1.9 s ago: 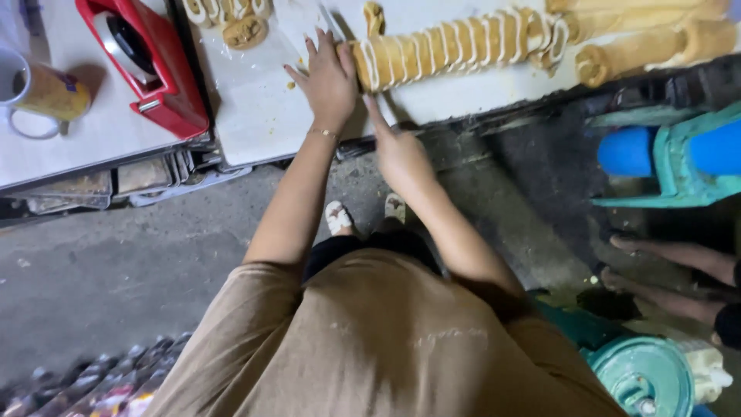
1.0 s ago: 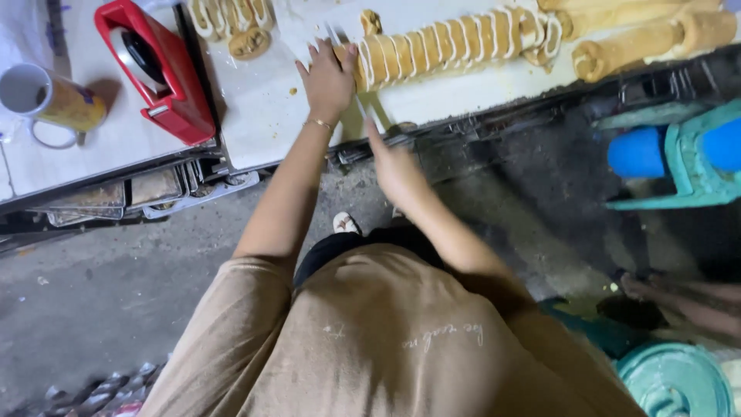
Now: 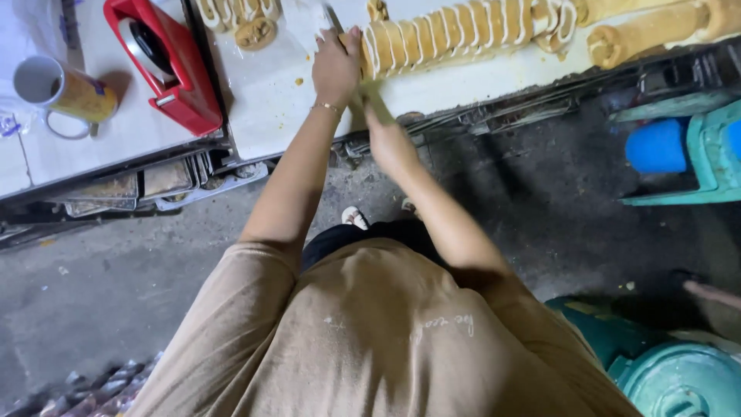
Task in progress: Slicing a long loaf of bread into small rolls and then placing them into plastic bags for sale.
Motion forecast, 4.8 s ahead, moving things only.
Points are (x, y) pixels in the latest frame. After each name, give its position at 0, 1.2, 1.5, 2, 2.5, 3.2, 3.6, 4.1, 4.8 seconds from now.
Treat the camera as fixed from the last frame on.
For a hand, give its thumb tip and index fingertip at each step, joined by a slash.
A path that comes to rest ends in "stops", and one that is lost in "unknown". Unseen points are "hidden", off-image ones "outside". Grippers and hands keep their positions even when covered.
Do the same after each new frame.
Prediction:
green-handled bread knife: (355, 79) (361, 101) (346, 82) (345, 87) (348, 96) (328, 57) (328, 67) (327, 57) (361, 127)
bread end piece: hidden (333, 63) (320, 59) stops
left hand: (354, 30)/(339, 34) (343, 76)/(330, 52) (344, 83)/(332, 62) (341, 85)/(330, 67) (340, 81)/(330, 65) (335, 77)/(324, 59) stops
right hand: (375, 133)/(365, 102) (394, 179)/(389, 140) (377, 166)/(368, 128) (375, 166)/(368, 128) (374, 173)/(365, 133) (355, 132)/(347, 91) (359, 142)/(349, 101) (357, 134)/(346, 96) (395, 208)/(381, 166)

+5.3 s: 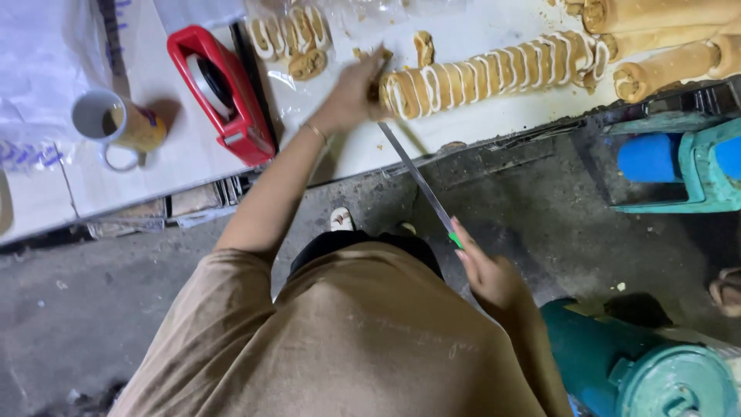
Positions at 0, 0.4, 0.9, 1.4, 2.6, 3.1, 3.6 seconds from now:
green-handled bread knife: (421, 184) (459, 197) (525, 175) (527, 157) (517, 119) (582, 44) outside
bread end piece: (375, 83) (372, 66) hidden hidden (368, 52) (380, 37) (380, 37)
left hand: (390, 107)/(386, 45) (375, 92)/(389, 52) (376, 98)/(394, 55) (384, 74)/(411, 52) (373, 69)/(347, 44) (347, 154)/(350, 130) (325, 62)/outside
right hand: (465, 260)/(457, 221) (501, 266)/(493, 232) (590, 233)/(582, 194) (620, 189)/(599, 161) (615, 162)/(593, 127) (659, 43)/(682, 13) (307, 105)/(296, 39)

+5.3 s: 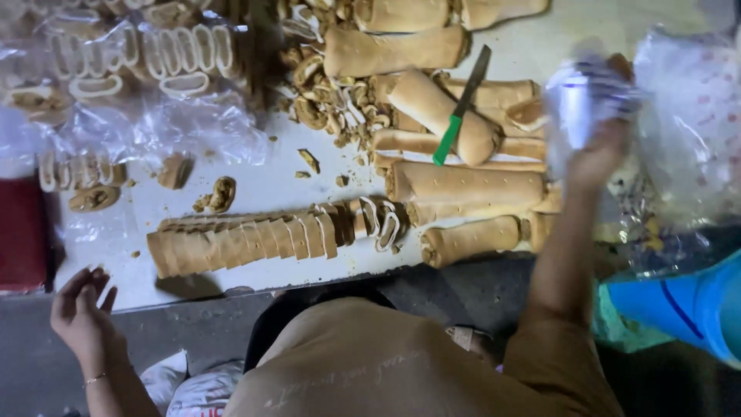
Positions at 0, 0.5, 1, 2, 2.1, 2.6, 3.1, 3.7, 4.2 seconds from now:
stack of clear plastic bags: (585, 102) (477, 85) (331, 126) stops
clear plastic bag: hidden hidden hidden (450, 115) (372, 78) (345, 127) (348, 210) (322, 263) (124, 172)
left hand: (87, 289)/(86, 271) (60, 266)/(59, 251) (23, 197)/(25, 185) (68, 263)/(67, 249) (73, 246)/(70, 233) (199, 205)/(186, 163) (329, 224)/(328, 212) (277, 278)/(284, 286) (49, 202)/(51, 167)
right hand: (630, 136)/(629, 127) (534, 58)/(539, 52) (449, 78)/(458, 49) (470, 102)/(471, 97) (397, 82)/(391, 74) (352, 118)/(344, 112) (354, 221)/(369, 212) (350, 214)/(374, 233) (148, 179)/(150, 168)

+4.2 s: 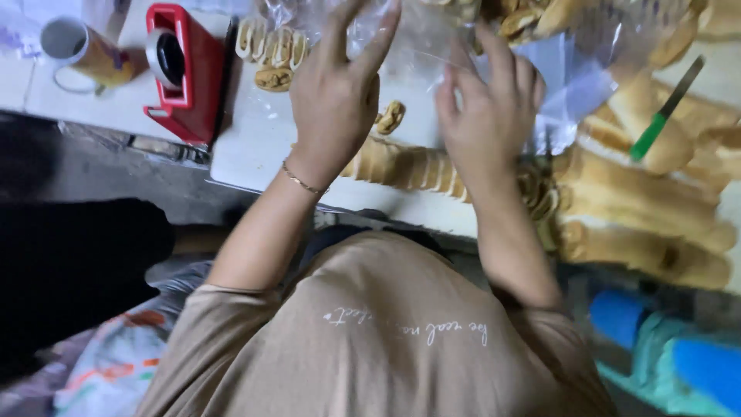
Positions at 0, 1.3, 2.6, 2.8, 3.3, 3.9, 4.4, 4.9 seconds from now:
long sliced bread loaf: (426, 169) (461, 111) (460, 119) stops
clear plastic bag: (415, 58) (297, 121) (297, 121) (297, 121) (297, 121) (297, 121) (297, 121) (306, 128)
left hand: (350, 62)/(396, 26) (372, 132)/(375, 78) (412, 218)/(424, 164) (424, 220)/(423, 156) (420, 222)/(417, 164) (419, 207)/(430, 159) (402, 201)/(402, 186) (293, 149)/(301, 140)
right hand: (451, 70)/(453, 60) (454, 164)/(496, 138) (422, 188)/(445, 182) (428, 187)/(451, 176) (425, 191)/(441, 185) (440, 191)/(457, 193) (405, 193)/(441, 155) (409, 215)/(416, 181)

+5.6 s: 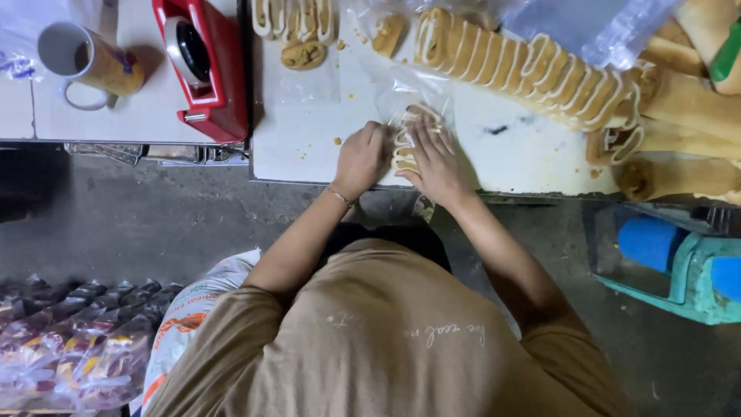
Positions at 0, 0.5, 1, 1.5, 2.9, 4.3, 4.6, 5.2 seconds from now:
clear plastic bag: (411, 116) (378, 119) (360, 119) (377, 108) (345, 80) (411, 135) (390, 130) (321, 112)
bunch of bread slices: (409, 141) (383, 97) (356, 96) (381, 104) (350, 98) (415, 138) (393, 133) (321, 96)
left hand: (387, 153)/(386, 137) (370, 173)/(361, 174) (365, 181)/(357, 179) (369, 129)/(376, 81) (336, 67)/(323, 66) (388, 125)/(409, 97) (360, 106)/(381, 100) (301, 133)/(305, 133)
right hand: (399, 177)/(404, 138) (363, 126)/(368, 117) (359, 126)/(371, 103) (390, 132)/(404, 106) (342, 76)/(350, 77) (489, 75)/(496, 51) (393, 129)/(403, 118) (443, 155)/(438, 149)

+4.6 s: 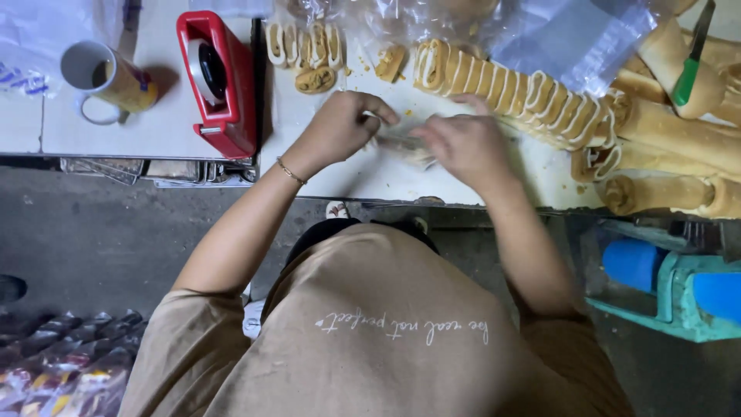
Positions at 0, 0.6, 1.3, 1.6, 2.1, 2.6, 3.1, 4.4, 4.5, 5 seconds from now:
clear plastic bag: (399, 146) (331, 130) (299, 136) (295, 142) stops
bunch of bread slices: (402, 148) (332, 116) (303, 124) stops
clear plastic bag: hidden hidden hidden hidden (630, 8) (487, 130) (427, 162) (384, 144) stops
left hand: (378, 120)/(397, 115) (316, 147)/(319, 148) (342, 181)/(318, 159) (412, 176)/(407, 146) (511, 125)/(518, 96) (492, 104)/(494, 104) (411, 103)/(398, 127) (475, 175)/(460, 158) (487, 183)/(473, 149) (480, 186)/(491, 136)
right hand: (407, 141)/(416, 131) (453, 166)/(448, 160) (577, 44)/(590, 31) (588, 15)/outside outside (519, 117)/(547, 111) (477, 130)/(489, 153) (494, 178)/(524, 159) (498, 174)/(521, 161) (483, 169)/(509, 161)

